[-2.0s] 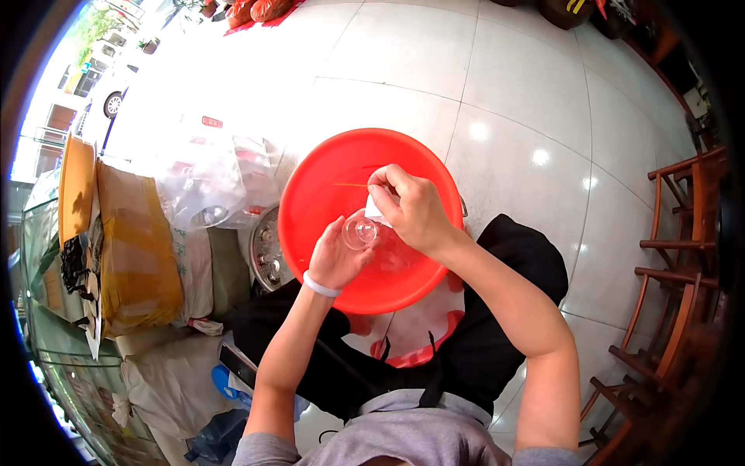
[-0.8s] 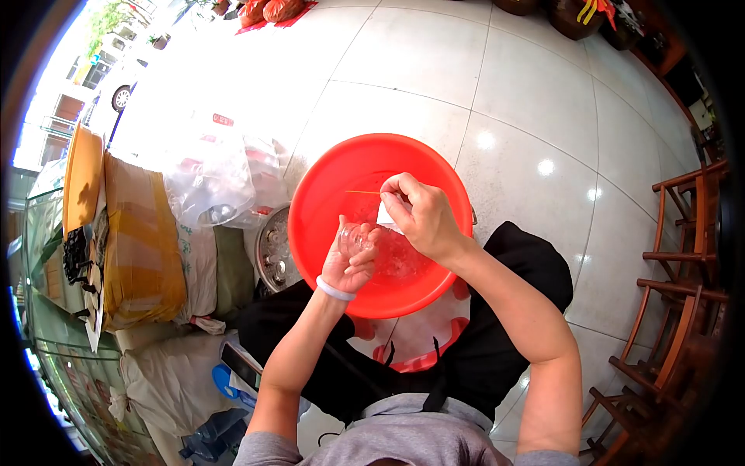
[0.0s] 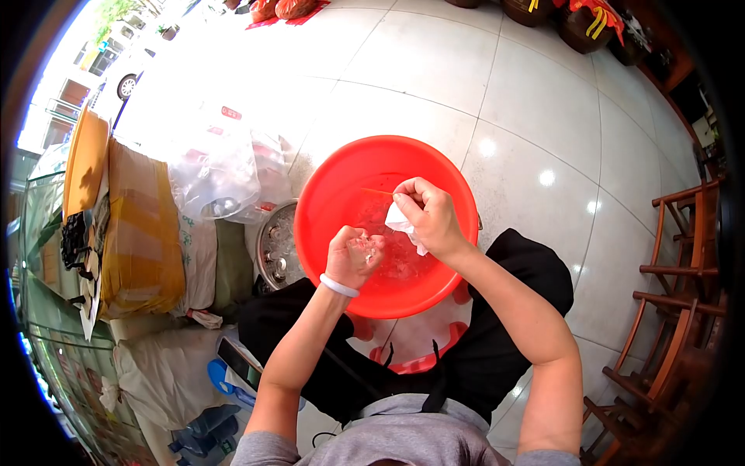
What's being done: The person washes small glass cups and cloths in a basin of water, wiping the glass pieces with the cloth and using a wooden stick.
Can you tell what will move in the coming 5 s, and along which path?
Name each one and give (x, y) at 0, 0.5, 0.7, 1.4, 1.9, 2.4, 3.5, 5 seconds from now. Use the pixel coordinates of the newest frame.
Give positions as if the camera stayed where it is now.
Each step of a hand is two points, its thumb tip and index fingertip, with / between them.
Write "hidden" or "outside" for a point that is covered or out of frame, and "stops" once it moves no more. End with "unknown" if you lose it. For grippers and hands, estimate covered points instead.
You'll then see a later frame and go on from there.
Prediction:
small clear glass cup: (364, 250) (374, 247) (374, 254) (382, 248) (371, 255) (385, 245) (385, 251) (362, 257)
white cloth: (403, 223) (411, 222) (413, 223) (412, 220) (410, 220) (411, 219) (388, 226) (367, 227)
thin wooden stick: (380, 192) (392, 180) (395, 178) (397, 175) (394, 178) (393, 178) (383, 195) (364, 245)
left hand: (356, 229)/(366, 238) (369, 232)/(383, 234) (375, 240)/(382, 243) (376, 238)/(391, 235) (369, 235)/(378, 243) (375, 239)/(385, 230) (396, 251)/(396, 241) (337, 214)/(383, 222)
right hand: (399, 196)/(399, 199) (408, 185)/(403, 192) (410, 183)/(406, 189) (413, 182)/(408, 185) (410, 184)/(405, 190) (410, 185)/(405, 190) (398, 198)/(395, 202) (373, 246)/(365, 236)

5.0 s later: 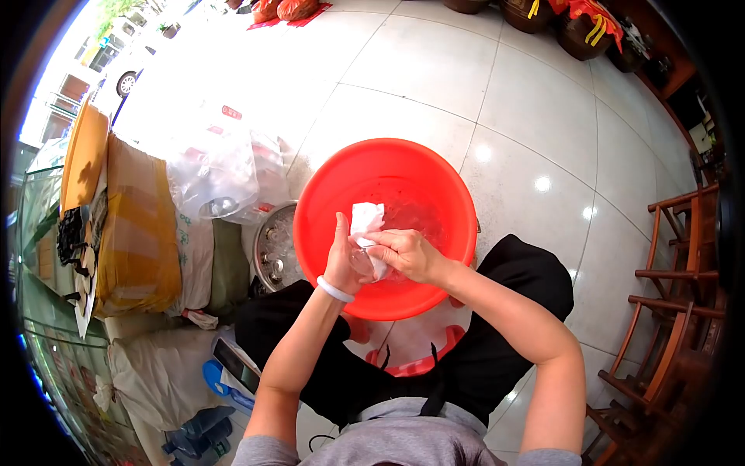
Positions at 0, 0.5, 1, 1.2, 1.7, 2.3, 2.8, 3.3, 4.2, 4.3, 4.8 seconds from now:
small clear glass cup: (362, 259) (368, 259) (378, 249) (382, 250) (377, 251) (386, 255) (383, 248) (384, 249) (374, 244) (374, 248) (390, 255)
white cloth: (368, 228) (373, 232) (390, 228) (388, 240) (380, 219) (399, 277) (399, 257) (399, 263) (394, 229) (392, 228) (404, 262)
thin wooden stick: (365, 246) (376, 236) (388, 226) (393, 222) (381, 231) hidden hidden hidden (380, 235) hidden hidden
left hand: (338, 215)/(384, 224) (339, 223)/(381, 230) (360, 223)/(393, 236) (381, 244)/(384, 242) (366, 232)/(390, 249) (385, 251)/(386, 245) (371, 236)/(379, 232) (394, 255)/(385, 235) (359, 230)/(376, 235) (361, 232)/(380, 234) (391, 251)/(392, 242)
right hand: (374, 247)/(366, 237) (375, 244)/(384, 245) (384, 229)/(394, 225) (386, 229)/(394, 230) (377, 240)/(385, 228) (386, 244)/(399, 253) (392, 226)/(401, 243) (388, 229)/(399, 249) (379, 239)/(382, 237) (378, 242)/(382, 237) (384, 231)/(398, 246)

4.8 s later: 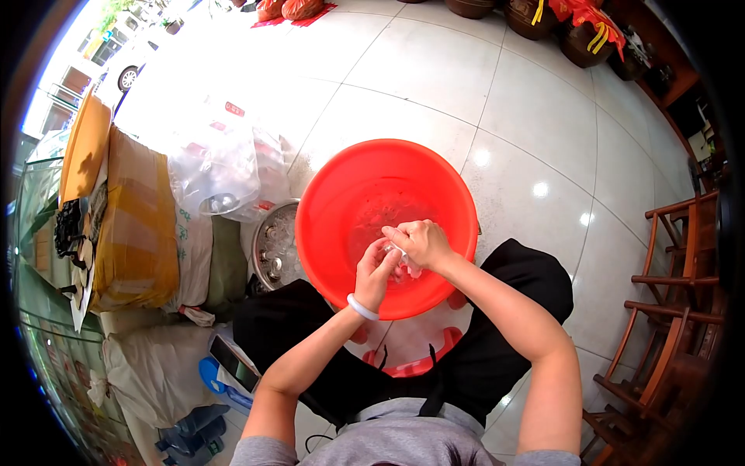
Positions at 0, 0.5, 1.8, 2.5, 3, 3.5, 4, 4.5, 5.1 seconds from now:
small clear glass cup: (392, 254) (394, 246) (370, 241) (262, 247) hidden hidden hidden hidden hidden
white cloth: (406, 261) (409, 258) (397, 221) (386, 224) (388, 191) (414, 192) (439, 182) (430, 179) (431, 183)
thin wooden stick: hidden hidden hidden hidden (407, 187) (421, 183) (444, 185) (435, 182) (433, 172)
left hand: (394, 251)/(395, 241) (398, 253)/(391, 233) (352, 228)/(376, 233) (259, 242)/(260, 242) (289, 264)/(280, 263) (326, 203)/(331, 195) (413, 239)/(413, 235) (425, 253)/(426, 251) (389, 204)/(394, 220)
right hand: (388, 230)/(400, 245) (403, 223)/(403, 243) (415, 189)/(412, 205) (402, 206)/(389, 207) (402, 193)/(396, 196) (424, 193)/(414, 188) (454, 191)/(444, 187) (446, 188)/(435, 184) (447, 181)/(436, 174)

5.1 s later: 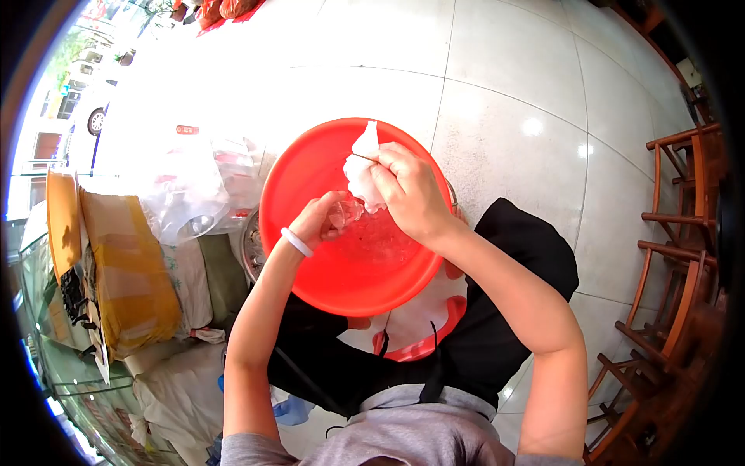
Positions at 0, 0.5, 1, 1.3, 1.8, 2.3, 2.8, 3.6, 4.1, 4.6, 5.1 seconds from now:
small clear stemmed glass: (347, 212) (315, 234) (310, 223) (322, 236) (327, 229) (307, 218) (316, 231) (318, 235) (329, 235) hidden hidden
white cloth: (364, 171) (355, 181) (335, 205) (307, 208) (352, 238) (326, 199) (297, 222) (323, 226) (359, 233) (323, 226) (365, 243)
thin wooden stick: (364, 157) (353, 180) (331, 193) (308, 205) (332, 191) (316, 204) (298, 219) (313, 207) hidden hidden hidden
left hand: (340, 196)/(350, 211) (313, 222)/(310, 231) (310, 230)/(304, 211) (308, 219)/(325, 235) (343, 234)/(325, 210) (306, 224)/(306, 204) (334, 235)/(330, 220) (342, 244)/(304, 202) (345, 244)/(321, 213) (319, 218)/(341, 227) (343, 231)/(339, 226)
right hand: (382, 165)/(370, 159) (361, 185)/(356, 181) (342, 205)/(332, 204) (311, 217)/(305, 206) (336, 210)/(342, 211) (332, 178)/(337, 188) (306, 229)/(303, 221) (319, 217)/(326, 214) (342, 200)/(335, 212) (320, 223)/(328, 215) (343, 213)/(344, 227)

